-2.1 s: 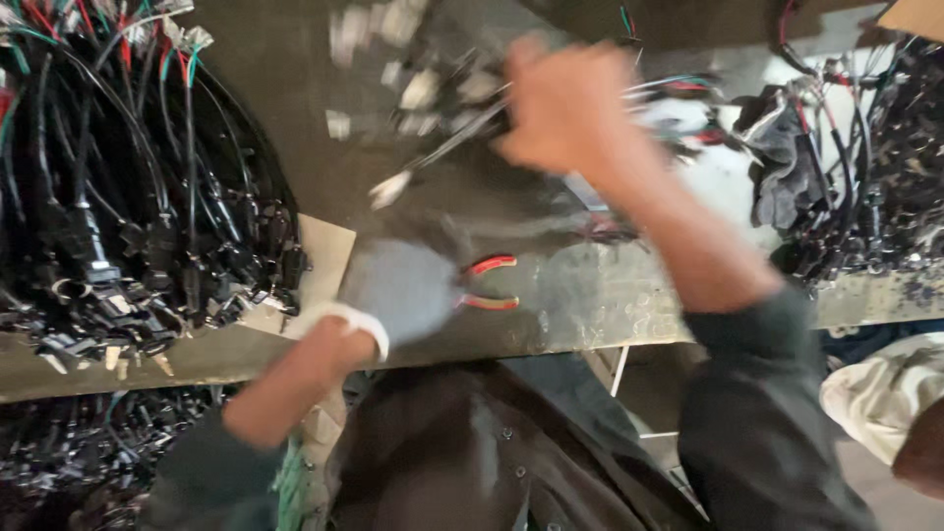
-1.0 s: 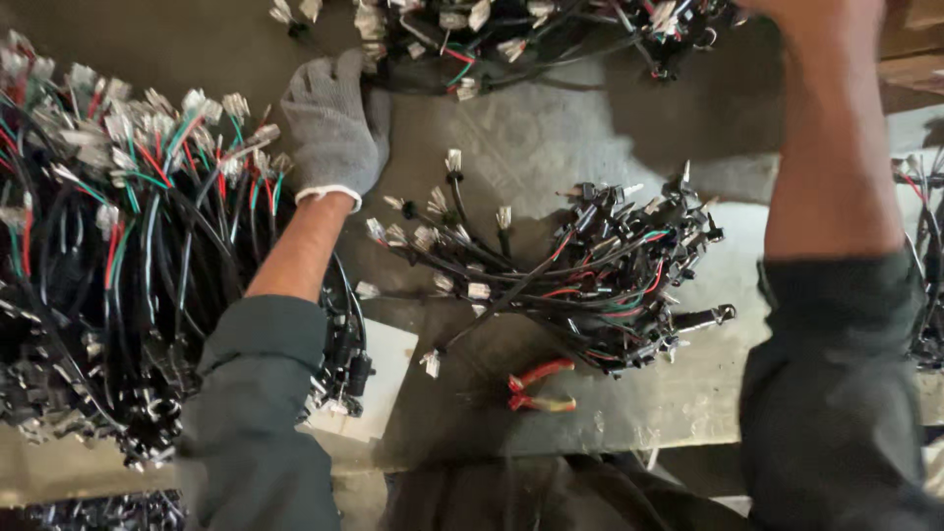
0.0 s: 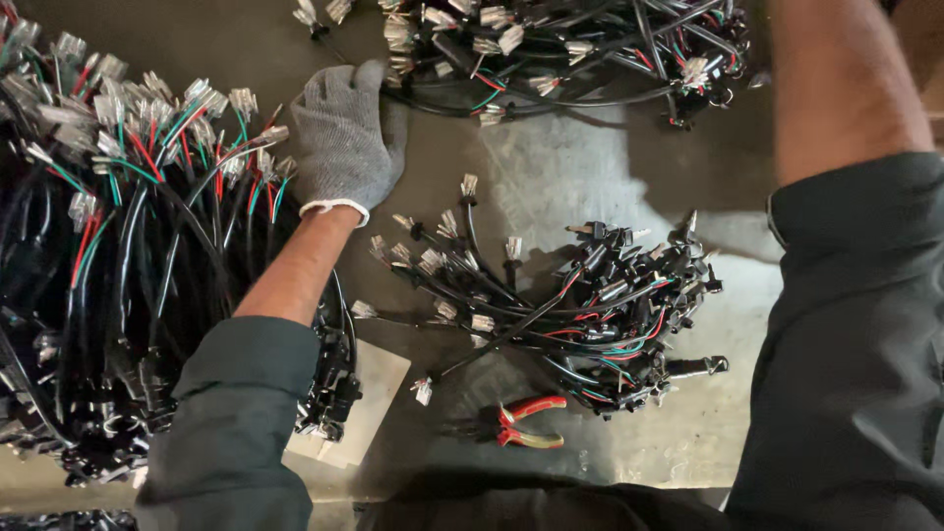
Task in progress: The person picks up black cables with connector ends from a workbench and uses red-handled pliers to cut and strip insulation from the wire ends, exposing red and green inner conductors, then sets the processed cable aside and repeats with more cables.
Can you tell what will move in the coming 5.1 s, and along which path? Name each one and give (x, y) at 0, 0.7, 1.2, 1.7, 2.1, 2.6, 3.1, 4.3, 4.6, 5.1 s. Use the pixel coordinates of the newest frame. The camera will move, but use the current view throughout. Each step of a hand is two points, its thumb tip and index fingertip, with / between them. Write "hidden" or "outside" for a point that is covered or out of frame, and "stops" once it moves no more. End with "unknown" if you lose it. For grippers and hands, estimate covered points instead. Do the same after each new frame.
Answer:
bunch of black cables: hidden hidden hidden hidden hidden (634, 113) (827, 173) (609, 352) stops
black cable with connector: hidden hidden hidden hidden hidden hidden hidden (501, 364) (634, 475) outside
left hand: (397, 112)/(377, 66) (397, 113)/(378, 71) (397, 115)/(376, 71) (384, 111)/(373, 65) (387, 113)/(370, 73) (388, 112)/(367, 65) (404, 105)/(386, 40) (478, 487)/(487, 444) (516, 520)/(510, 490) (491, 515)/(512, 487)
right hand: (712, 42)/(721, 38) (654, 51)/(675, 43) (641, 61)/(669, 50) unknown

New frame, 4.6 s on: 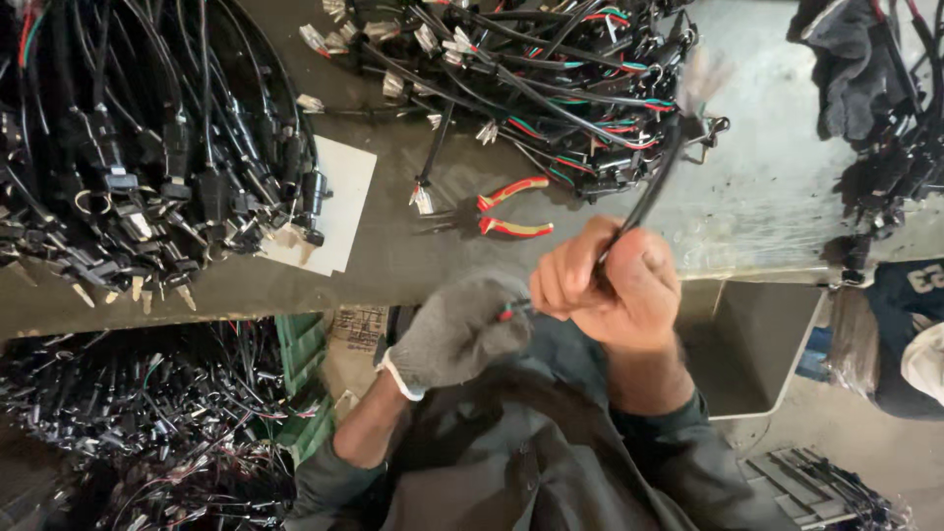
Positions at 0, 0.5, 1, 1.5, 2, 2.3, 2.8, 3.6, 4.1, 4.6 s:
black cable with connector: (627, 229) (408, 401) (398, 269) (597, 317) (409, 198) (369, 271) (354, 247) (393, 213) (423, 188) (406, 181)
left hand: (521, 330)/(513, 307) (492, 323)/(516, 308) (421, 302)/(446, 292) (561, 366)/(572, 360) (442, 269)/(457, 246) (463, 278)/(452, 247) (489, 298)/(464, 270) (476, 295)/(485, 256) (476, 280)/(484, 263) (418, 266)/(429, 246)
right hand: (621, 226)/(555, 259) (492, 405)/(464, 392) (473, 308)/(484, 287) (689, 235)/(651, 314) (468, 272)/(449, 246) (480, 290)/(480, 238) (502, 286)/(487, 256) (481, 296)/(489, 301) (487, 285)/(479, 271) (486, 252)/(513, 200)

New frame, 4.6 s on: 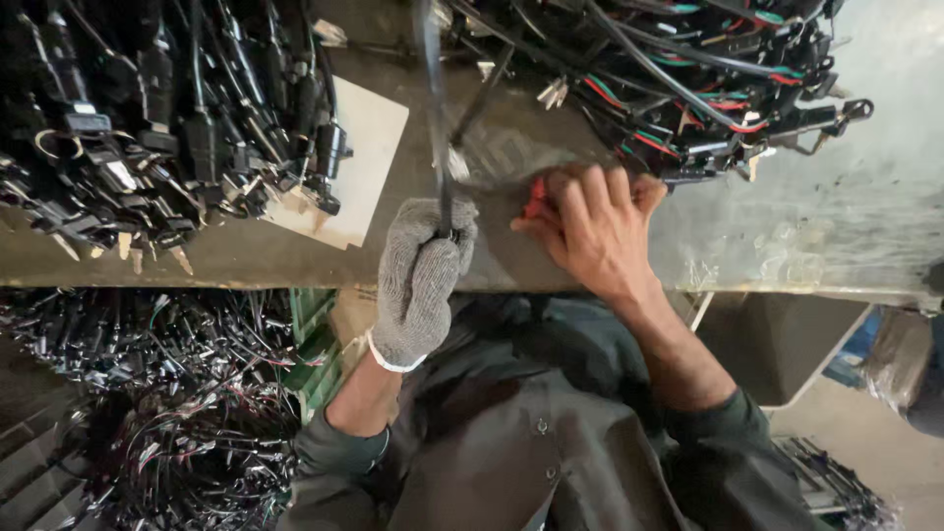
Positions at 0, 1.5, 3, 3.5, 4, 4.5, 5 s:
red-handled pliers: (537, 199) (537, 284) (558, 201) stops
black cable with connector: (440, 140) (554, 192) (88, 133) hidden hidden hidden hidden
black cable with connector: hidden hidden hidden (835, 82) (479, 283) (419, 249) (661, 333)
left hand: (446, 245)/(459, 221) (491, 297)/(473, 255) (197, 217)/(80, 182) (534, 259)/(513, 184) (512, 229)/(545, 214) (430, 276)/(459, 259) (592, 371)/(601, 348)
right hand: (520, 226)/(559, 169) (519, 284)/(547, 263) (587, 158)/(622, 93) outside/(932, 18) (543, 348)/(521, 335) (501, 284)/(518, 253) outside/(835, 326)

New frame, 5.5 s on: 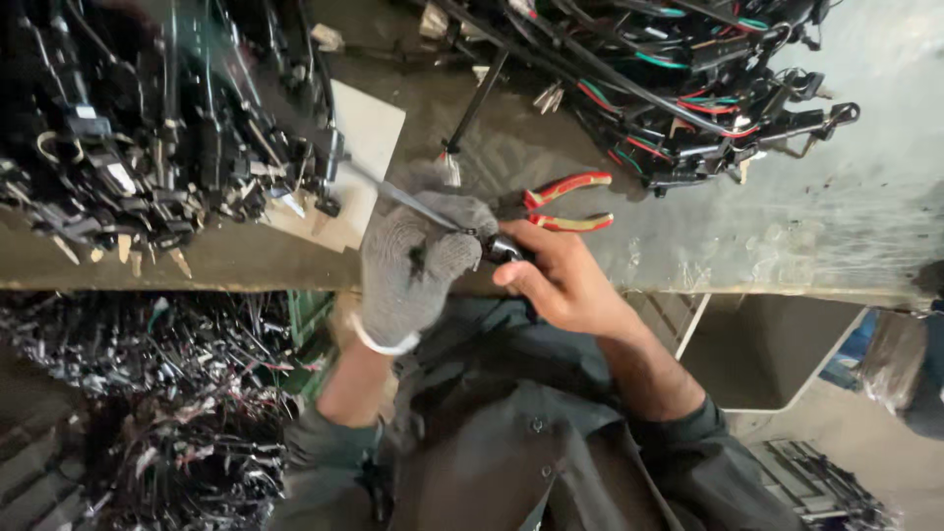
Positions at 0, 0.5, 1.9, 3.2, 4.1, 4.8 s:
red-handled pliers: (552, 205) (552, 205) (552, 205) (539, 268) (539, 284) (542, 284)
black cable with connector: (406, 199) (377, 210) (471, 169) (586, 213) (565, 192) (598, 232)
left hand: (479, 237)/(479, 211) (512, 265)/(487, 238) (508, 280)/(522, 265) (498, 331)/(486, 236) (485, 279)/(485, 243) (517, 324)/(507, 239)
right hand: (496, 274)/(487, 236) (522, 256)/(518, 225) (518, 290)/(501, 277) (490, 267)/(532, 250) (517, 295)/(539, 267) (501, 287)/(522, 257)

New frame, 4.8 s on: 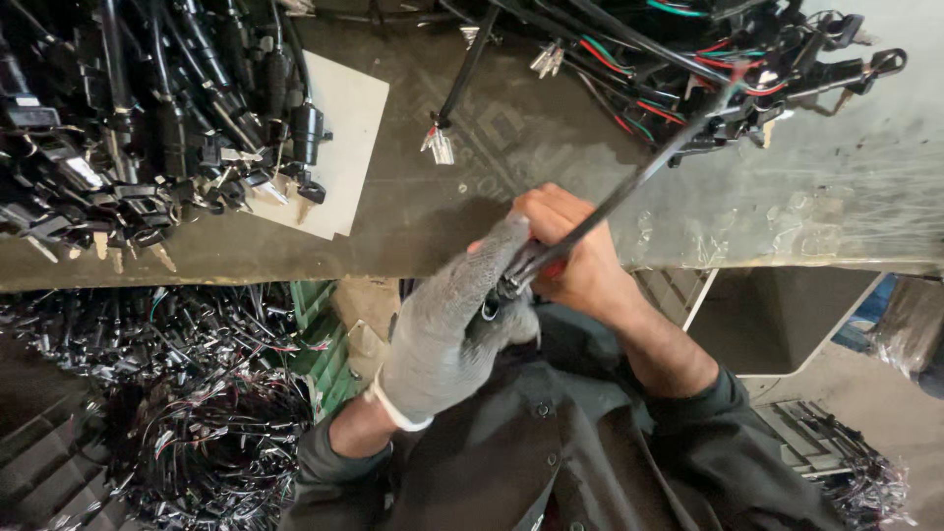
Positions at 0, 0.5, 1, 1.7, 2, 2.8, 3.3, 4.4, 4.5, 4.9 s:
red-handled pliers: (546, 263) (548, 192) (567, 178) stops
black cable with connector: (605, 207) (127, 110) (185, 98) hidden hidden hidden hidden hidden hidden hidden
black cable with connector: hidden hidden hidden (767, 185) (465, 304) (639, 300) (464, 202) (419, 182) (404, 189) (397, 206)
left hand: (520, 307)/(507, 219) (224, 237)/(128, 176) (496, 241)/(476, 170) (570, 285)/(570, 229) (384, 220)/(428, 203) (614, 334)/(599, 280) (488, 255)/(506, 229) (519, 256)/(515, 223) (518, 254)/(499, 210) (505, 284)/(520, 247)
right hand: (503, 266)/(524, 235) (544, 193)/(580, 114) outside (684, 277)/(630, 262) (496, 337)/(478, 301) outside/(889, 374) (533, 242)/(502, 176) (533, 248)/(521, 226) (527, 249)/(516, 242) (503, 276)/(519, 278)

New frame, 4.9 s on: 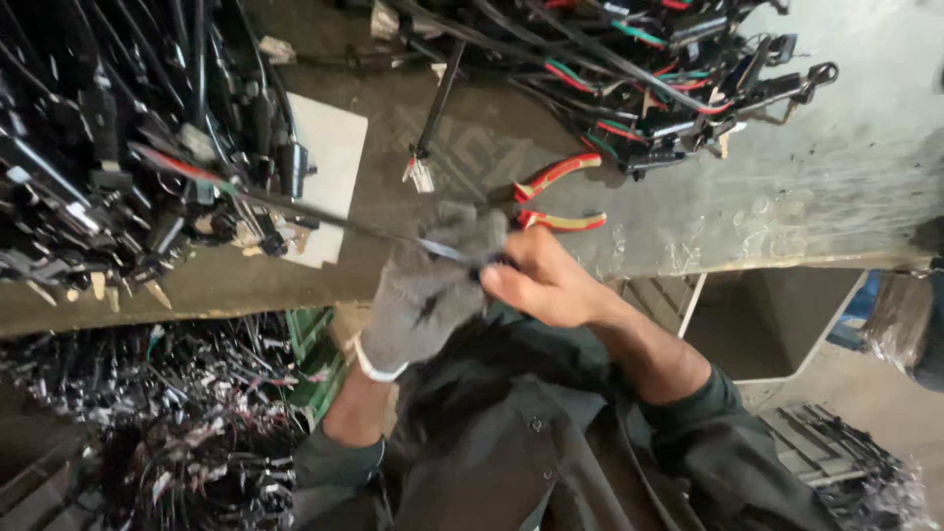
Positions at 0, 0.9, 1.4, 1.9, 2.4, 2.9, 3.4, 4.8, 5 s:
red-handled pliers: (543, 198) (537, 214) (520, 262) (523, 261) (537, 271) (523, 273) (519, 268) (525, 212) (525, 212)
black cable with connector: (383, 233) (456, 160) (565, 181) (523, 172) (550, 168) (546, 189) (528, 171) (203, 138) (203, 138)
black cable with connector: hidden hidden hidden hidden hidden hidden hidden (755, 73) (592, 180)
left hand: (490, 301)/(502, 265) (461, 266)/(464, 247) (468, 316)/(459, 243) (506, 319)/(464, 241) (485, 282)/(463, 242) (515, 341)/(483, 268) (493, 290)/(452, 216) (488, 286)/(471, 232) (553, 301)/(542, 231)
right hand: (492, 295)/(508, 296) (526, 251)/(544, 188) (490, 272)/(514, 244) (504, 262)/(509, 232) (534, 276)/(548, 255) (483, 262)/(511, 247) (506, 266)/(519, 246) (866, 9)/(831, 36) (618, 227)/(592, 224)

